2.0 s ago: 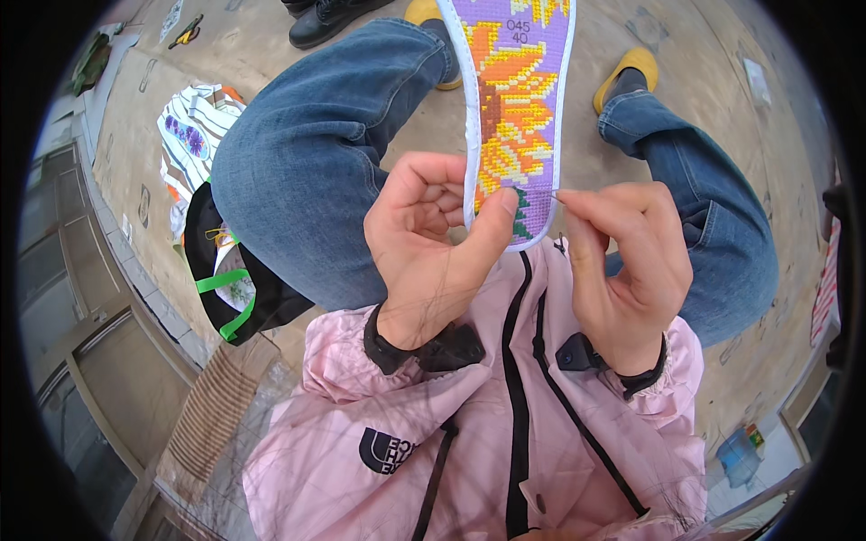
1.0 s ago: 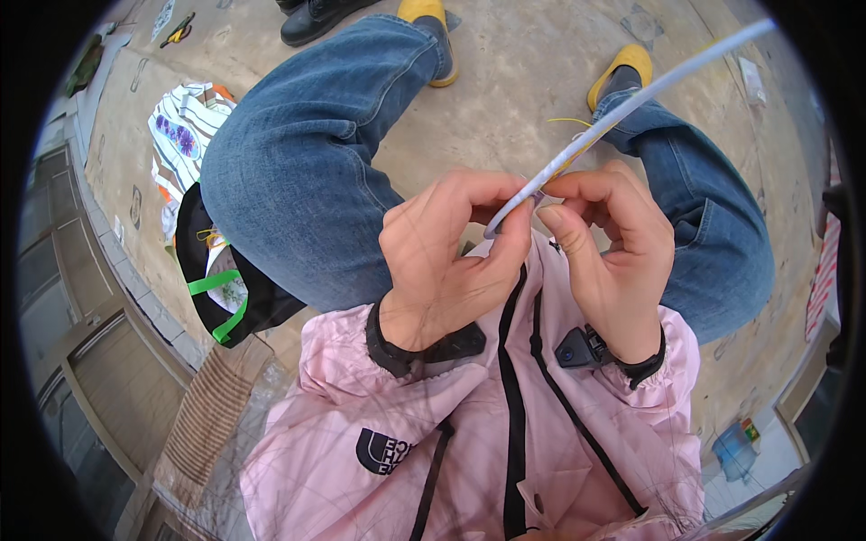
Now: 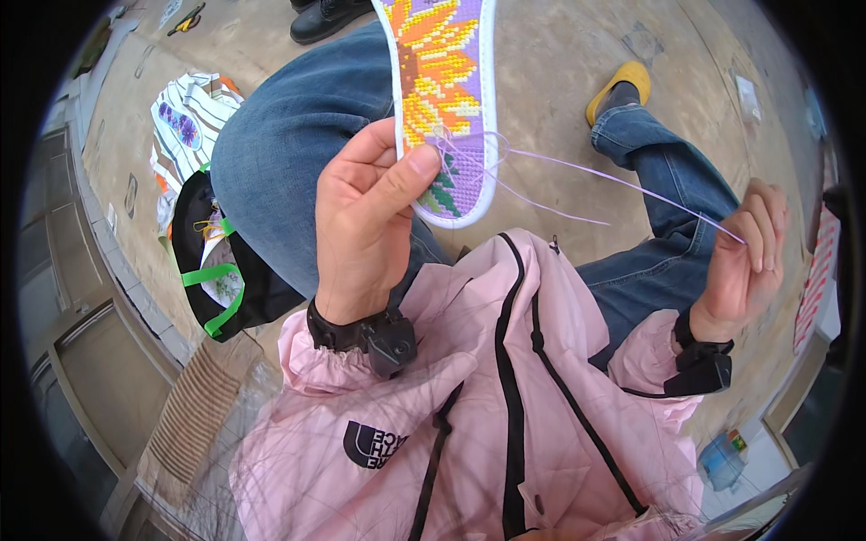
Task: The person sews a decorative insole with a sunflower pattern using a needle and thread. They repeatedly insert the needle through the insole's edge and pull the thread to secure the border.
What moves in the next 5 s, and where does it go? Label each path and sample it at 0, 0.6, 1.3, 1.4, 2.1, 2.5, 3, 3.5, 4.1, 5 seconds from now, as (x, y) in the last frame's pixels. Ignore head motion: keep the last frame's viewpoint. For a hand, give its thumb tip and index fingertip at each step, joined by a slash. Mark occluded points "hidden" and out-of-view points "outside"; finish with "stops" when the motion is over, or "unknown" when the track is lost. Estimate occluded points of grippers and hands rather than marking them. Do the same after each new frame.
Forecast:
purple sunflower-pattern insole: (441, 47) (612, 101) (611, 113) (592, 100) (555, 98) (568, 101) (628, 129) (623, 128) (619, 121) (480, 66)
sewing needle with purple thread: (741, 241) hidden hidden hidden (545, 223) (543, 226) hidden hidden hidden hidden
left hand: (426, 154)/(435, 117) (550, 218)/(559, 182) (554, 218)/(569, 190) (549, 213)/(569, 186) (514, 216)/(573, 194) (522, 221)/(576, 197) (551, 227)/(562, 175) (551, 227)/(558, 175) (554, 217)/(552, 165) (469, 159)/(449, 150)
right hand: (785, 215)/(783, 229) (640, 210)/(640, 197) (583, 227)/(582, 199) (577, 227)/(579, 207) (565, 240)/(570, 219) (566, 240)/(570, 224) (579, 233)/(573, 196) (574, 231)/(573, 199) (570, 220)/(568, 178) unknown

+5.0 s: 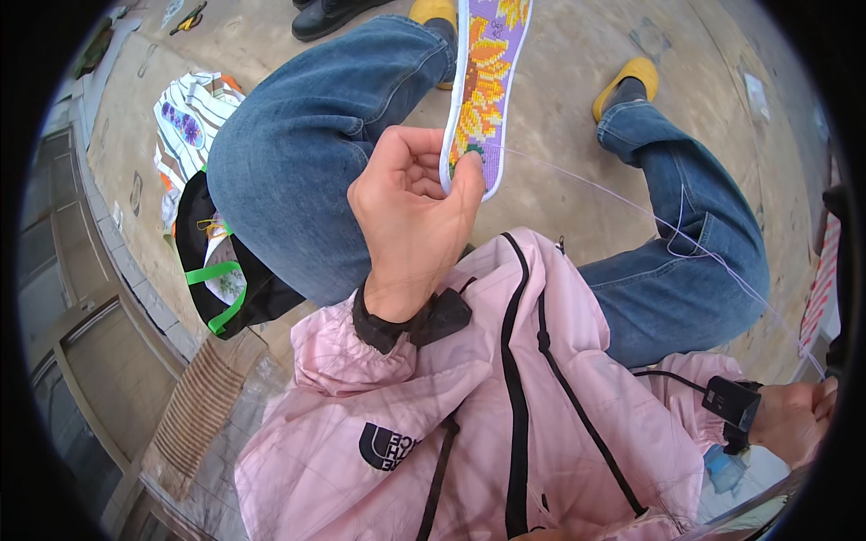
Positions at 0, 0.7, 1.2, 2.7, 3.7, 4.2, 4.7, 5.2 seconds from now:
purple sunflower-pattern insole: (486, 61) (576, 94) (600, 102) (490, 35) (573, 102) (561, 98) (575, 106) (657, 138)
sewing needle with purple thread: hidden (548, 203) (552, 204) (805, 299) (555, 218) (548, 223) (550, 228) hidden
left hand: (473, 158)/(452, 148) (533, 216)/(501, 182) (533, 214)/(516, 193) (449, 154)/(457, 122) (523, 203)/(577, 181) (507, 231)/(577, 188) (518, 214)/(582, 196) (550, 234)/(559, 172)

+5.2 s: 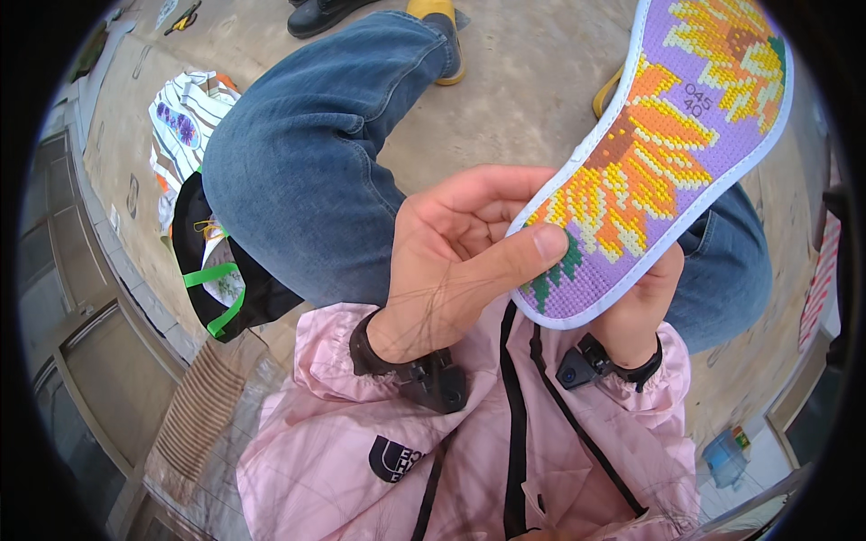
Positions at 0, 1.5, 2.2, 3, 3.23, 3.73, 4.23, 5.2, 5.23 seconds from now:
purple sunflower-pattern insole: (660, 135) (562, 101) (568, 103) (583, 104) (624, 109) (635, 115) (637, 110) (533, 88) (537, 88)
sewing needle with purple thread: hidden (544, 224) (540, 231) (541, 235) hidden hidden hidden (528, 229) (527, 229)
left hand: (553, 236)/(561, 171) (504, 214)/(575, 185) (506, 223)/(575, 195) (508, 212)/(580, 195) (525, 211)/(544, 162) (540, 230)/(538, 168) (521, 215)/(549, 164) (470, 205)/(548, 190) (475, 206)/(551, 191)
right hand: (583, 237)/(583, 210) (567, 236)/(568, 219) (568, 245)/(566, 226) (567, 246)/(567, 229) (573, 228)/(579, 209) (578, 224)/(576, 193) (563, 233)/(567, 208) (550, 241)/(556, 221) (549, 242)/(556, 221)

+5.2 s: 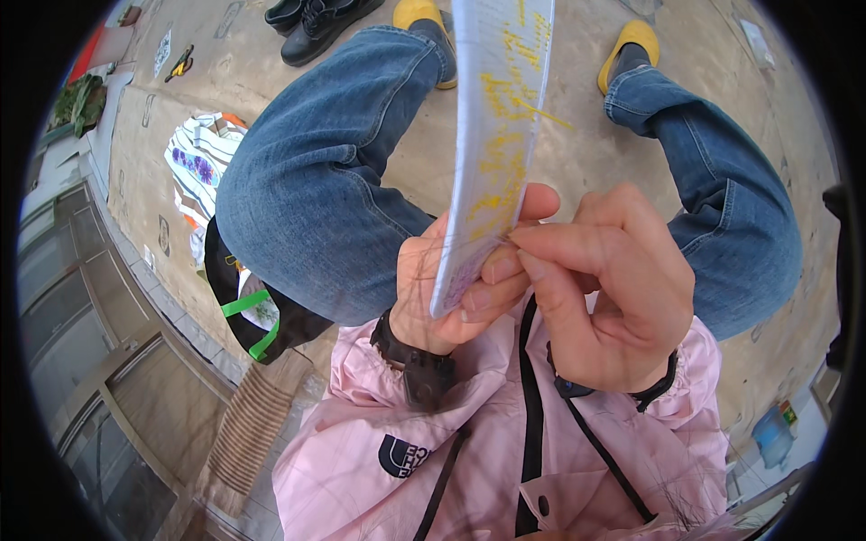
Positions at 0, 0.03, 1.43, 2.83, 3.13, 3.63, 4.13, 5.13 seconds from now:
purple sunflower-pattern insole: (499, 88) (503, 88) (608, 92) (492, 85) (491, 86) (464, 78) (477, 79) (609, 106)
sewing needle with purple thread: (509, 241) (508, 241) hidden (515, 241) (511, 243) (500, 265) (508, 263) hidden
left hand: (454, 222)/(537, 191) (458, 223)/(540, 192) (510, 240)/(521, 180) (464, 209)/(550, 190) (460, 204)/(553, 194) (454, 199)/(561, 207) (459, 205)/(561, 206) (508, 242)/(512, 189)
right hand: (538, 249)/(533, 230) (537, 249)/(533, 230) (554, 235)/(563, 195) (534, 246)/(550, 232) (535, 247)/(547, 234) (527, 268)/(530, 265) (530, 264)/(539, 259) (553, 242)/(558, 196)

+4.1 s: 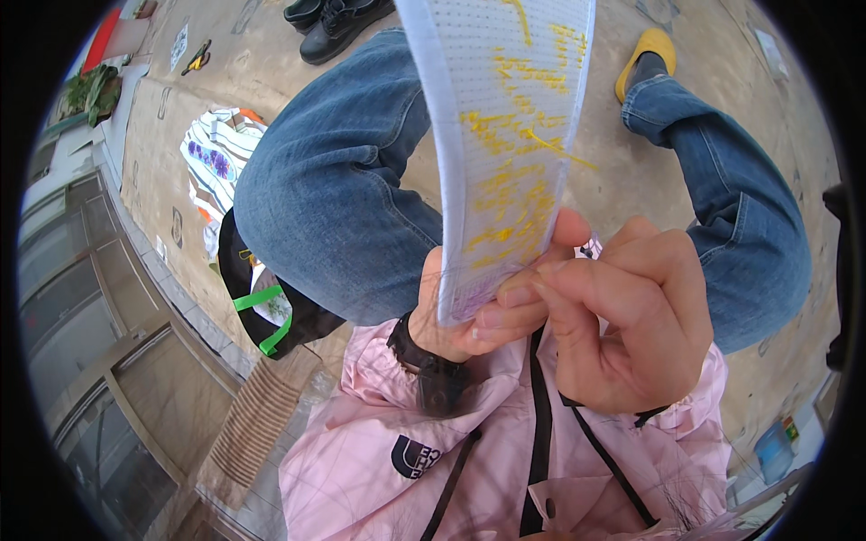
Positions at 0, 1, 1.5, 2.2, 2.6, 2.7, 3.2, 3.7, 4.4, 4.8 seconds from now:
purple sunflower-pattern insole: (503, 88) (633, 123) (598, 110) (429, 74) (446, 68) (431, 75) (555, 87) (560, 88) (613, 88) (672, 143)
sewing needle with purple thread: (529, 270) hidden hidden hidden hidden (835, 300) (556, 226) (555, 229) (563, 224) (726, 237)
left hand: (481, 211)/(581, 216) (530, 251)/(536, 198) (524, 236)/(511, 188) (427, 179)/(409, 158) (449, 177)/(413, 161) (453, 184)/(413, 166) (534, 240)/(484, 198) (530, 247)/(483, 201) (535, 225)/(520, 211) (560, 248)/(534, 200)
right hand: (549, 273)/(560, 268) (572, 252)/(579, 207) (584, 229)/(589, 159) unknown

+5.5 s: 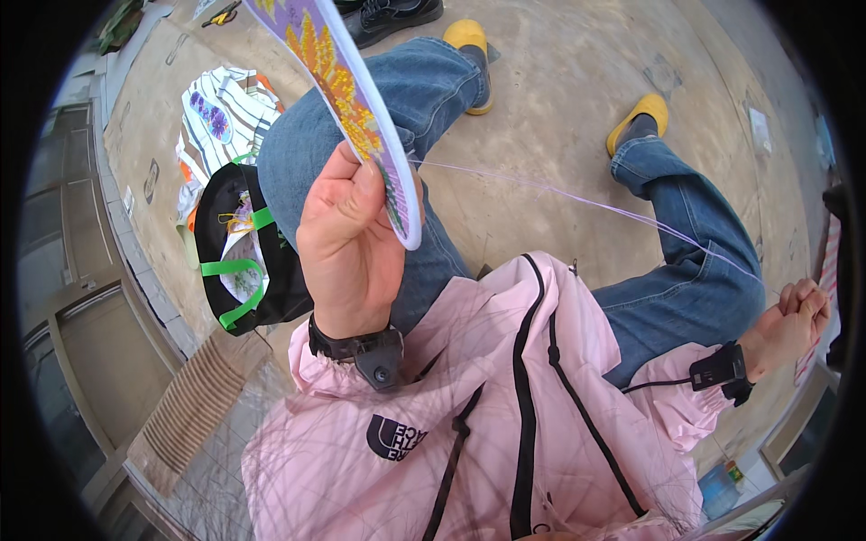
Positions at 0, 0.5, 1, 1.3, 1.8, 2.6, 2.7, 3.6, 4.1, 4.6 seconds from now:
purple sunflower-pattern insole: (325, 61) (424, 40) (661, 148) (658, 140) (594, 130) (620, 143) (651, 157) (655, 160) (644, 159) (614, 143)
sewing needle with purple thread: (798, 295) (791, 287) (750, 274) (707, 262) (579, 237) (581, 242) hidden hidden hidden (589, 240)
left hand: (375, 174)/(376, 146) (407, 162)/(419, 125) (588, 257)/(586, 212) (572, 224)/(595, 209) (536, 215)/(592, 212) (547, 219)/(592, 216) (558, 224)/(579, 205) (578, 235)/(578, 205) (580, 244)/(575, 206) (576, 247)/(569, 201)
right hand: (818, 285)/(811, 290) (815, 277)/(809, 282) (597, 256)/(608, 213) (600, 251)/(608, 227) (595, 252)/(601, 235) (599, 252)/(606, 236) (605, 245)/(608, 229) (591, 250)/(600, 216) (591, 248)/(619, 190) (606, 237)/(622, 218)

